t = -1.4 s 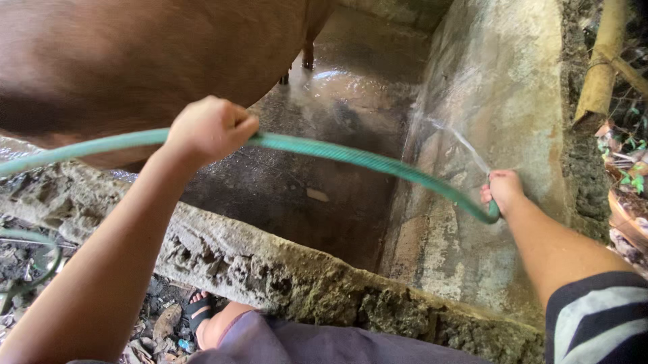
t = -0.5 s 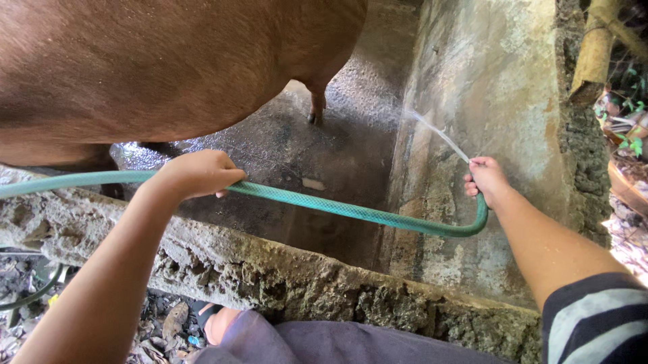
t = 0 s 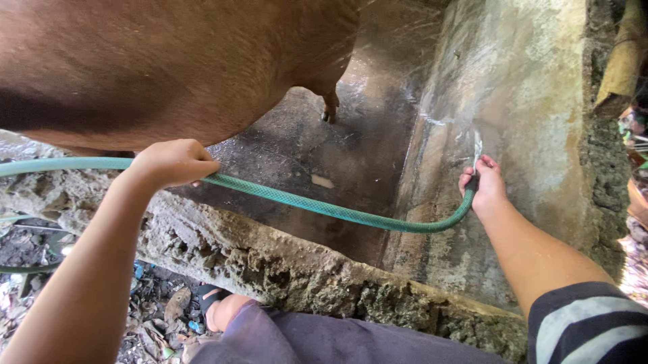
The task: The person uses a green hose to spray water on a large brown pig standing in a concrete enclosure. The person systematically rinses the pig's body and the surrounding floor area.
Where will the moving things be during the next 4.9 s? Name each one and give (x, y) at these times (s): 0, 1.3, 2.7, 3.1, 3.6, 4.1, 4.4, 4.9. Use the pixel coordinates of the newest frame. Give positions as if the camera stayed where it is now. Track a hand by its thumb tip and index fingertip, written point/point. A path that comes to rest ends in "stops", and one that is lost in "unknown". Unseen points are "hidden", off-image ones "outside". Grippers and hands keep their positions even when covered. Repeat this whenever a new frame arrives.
green garden hose: (271, 193) (252, 204) (254, 198) (263, 170) (267, 170) (254, 174) (254, 179) (254, 120)
left hand: (214, 169)/(206, 177) (198, 180)/(185, 194) (195, 176)/(189, 180) (190, 149)/(181, 168) (201, 149)/(187, 170) (177, 149)/(169, 158) (169, 159)/(159, 166) (127, 85)/(127, 109)
right hand: (480, 160)/(485, 158) (434, 191)/(431, 199) (434, 173)/(434, 179) (448, 146)/(450, 150) (455, 170)/(454, 177) (453, 185)/(455, 191) (456, 185)/(457, 190) (461, 150)/(463, 156)

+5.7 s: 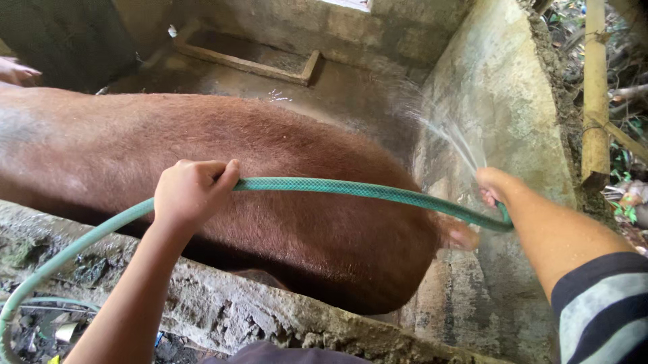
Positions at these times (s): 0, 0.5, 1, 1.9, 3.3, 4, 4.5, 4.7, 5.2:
green garden hose: (299, 184) (299, 176) (295, 158) (282, 154) (284, 167) (239, 168) (237, 148) (236, 156) (244, 165)
left hand: (235, 164)/(229, 183) (229, 149)/(218, 172) (212, 121)/(204, 148) (205, 126)/(203, 150) (207, 141)/(205, 156) (149, 144)/(151, 164) (144, 129)/(149, 147) (146, 139)/(148, 162) (155, 153)/(159, 178)
right hand: (476, 180)/(480, 187) (472, 183)/(481, 192) (484, 167)/(487, 173) (460, 127)/(466, 130) (459, 94)/(456, 109) (446, 95)/(444, 88) (450, 101)/(452, 97) (454, 103)/(455, 100) (455, 85)/(453, 81)

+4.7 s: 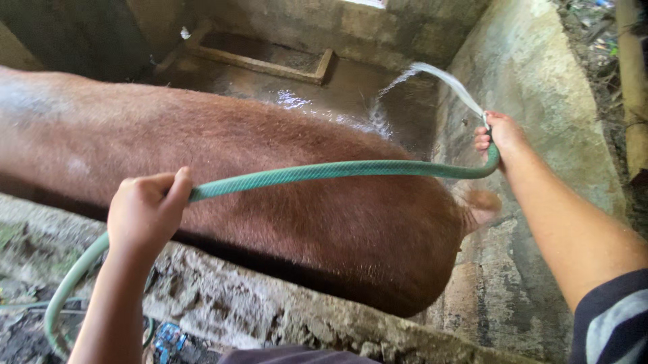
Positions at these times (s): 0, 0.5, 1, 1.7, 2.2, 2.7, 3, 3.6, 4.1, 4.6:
green garden hose: (268, 178) (278, 188) (281, 183) (278, 180) (276, 181) (275, 181) (273, 179) stops
left hand: (187, 170)/(186, 193) (197, 185)/(198, 210) (207, 183)/(205, 203) (207, 184)/(206, 204) (203, 184)/(204, 207) (203, 186)/(203, 206) (199, 183)/(200, 202) (197, 182)/(198, 203) (198, 185)/(199, 205) (196, 187)/(200, 208)
right hand: (486, 116)/(487, 112) (488, 98)/(486, 93) (482, 85)/(480, 79) (478, 85)/(477, 81) (476, 88)/(473, 84) (473, 88)/(471, 84) (469, 88)/(466, 83) (468, 88)/(465, 84) (464, 89)/(461, 86) (463, 82)/(459, 79)

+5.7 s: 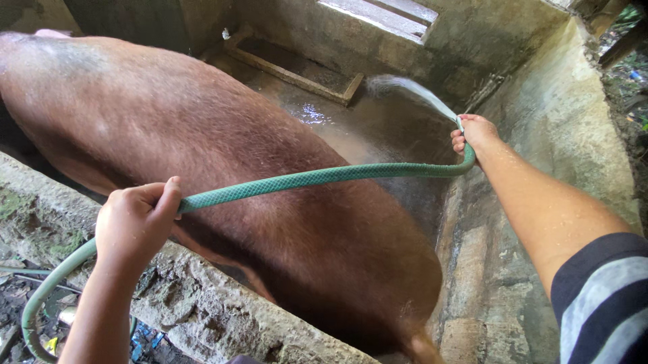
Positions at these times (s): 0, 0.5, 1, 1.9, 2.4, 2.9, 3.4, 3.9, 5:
green garden hose: (255, 187) (255, 187) (256, 186) (258, 186) (258, 187) (258, 188) (261, 193) (265, 197) (258, 191)
left hand: (175, 180)/(177, 199) (176, 180)/(177, 201) (177, 180)/(177, 202) (179, 179)/(179, 201) (179, 180)/(180, 202) (179, 180)/(178, 199) (185, 184)/(185, 198) (190, 186)/(189, 202) (182, 181)/(182, 201)
right hand: (462, 121)/(460, 117) (461, 124)/(458, 119) (462, 124)/(460, 118) (465, 119)/(460, 114) (465, 119)/(461, 115) (464, 122)/(462, 117) (475, 131)/(475, 122) (470, 148)/(468, 145) (465, 134)/(462, 130)

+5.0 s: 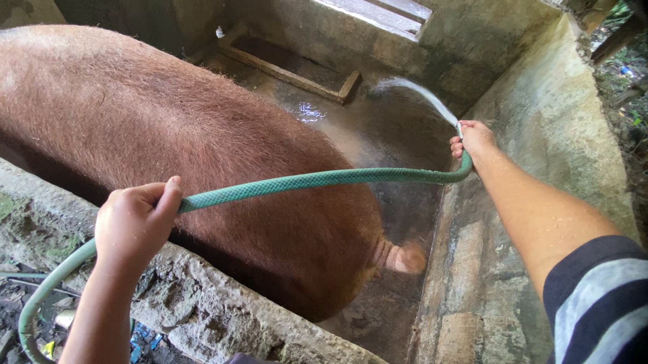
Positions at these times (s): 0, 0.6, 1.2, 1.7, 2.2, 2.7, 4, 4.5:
green garden hose: (255, 188) (255, 187) (256, 189) (257, 190) (259, 188) (258, 187) (258, 188) (263, 199)
right hand: (463, 127)/(460, 122) (464, 125)/(460, 120) (462, 127)/(459, 122) (462, 129)/(460, 123) (460, 129)/(459, 123) (457, 133)/(455, 129) (453, 140)/(451, 135) (469, 144)/(470, 137)

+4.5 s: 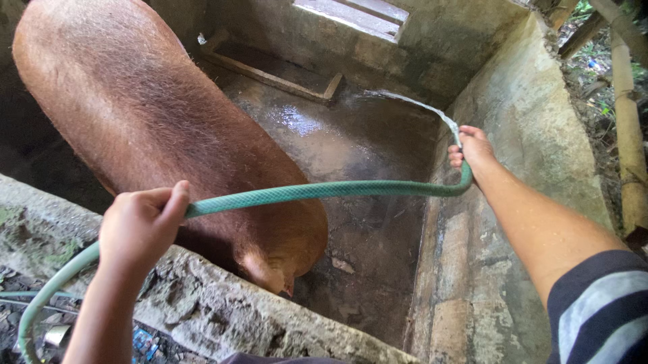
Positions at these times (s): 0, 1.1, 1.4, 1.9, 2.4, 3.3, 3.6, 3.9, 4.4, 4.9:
green garden hose: (261, 196) (267, 263) (304, 284) (312, 272) (324, 281) (334, 280) stops
left hand: (186, 184)/(185, 205) (384, 320)/(375, 301) (450, 334)/(437, 310) (459, 295)/(445, 272) (465, 294)/(453, 272) (447, 281)/(471, 257) (447, 281)/(473, 258) (453, 283)/(477, 261) stops
right hand: (461, 138)/(462, 130) (466, 264)/(474, 257) (495, 262)/(496, 260) (489, 236)/(490, 232) (490, 223)/(489, 219) (488, 184)/(487, 182) (484, 183)/(484, 180) (479, 183)/(479, 180) (479, 184)/(479, 181) (477, 190)/(477, 187)

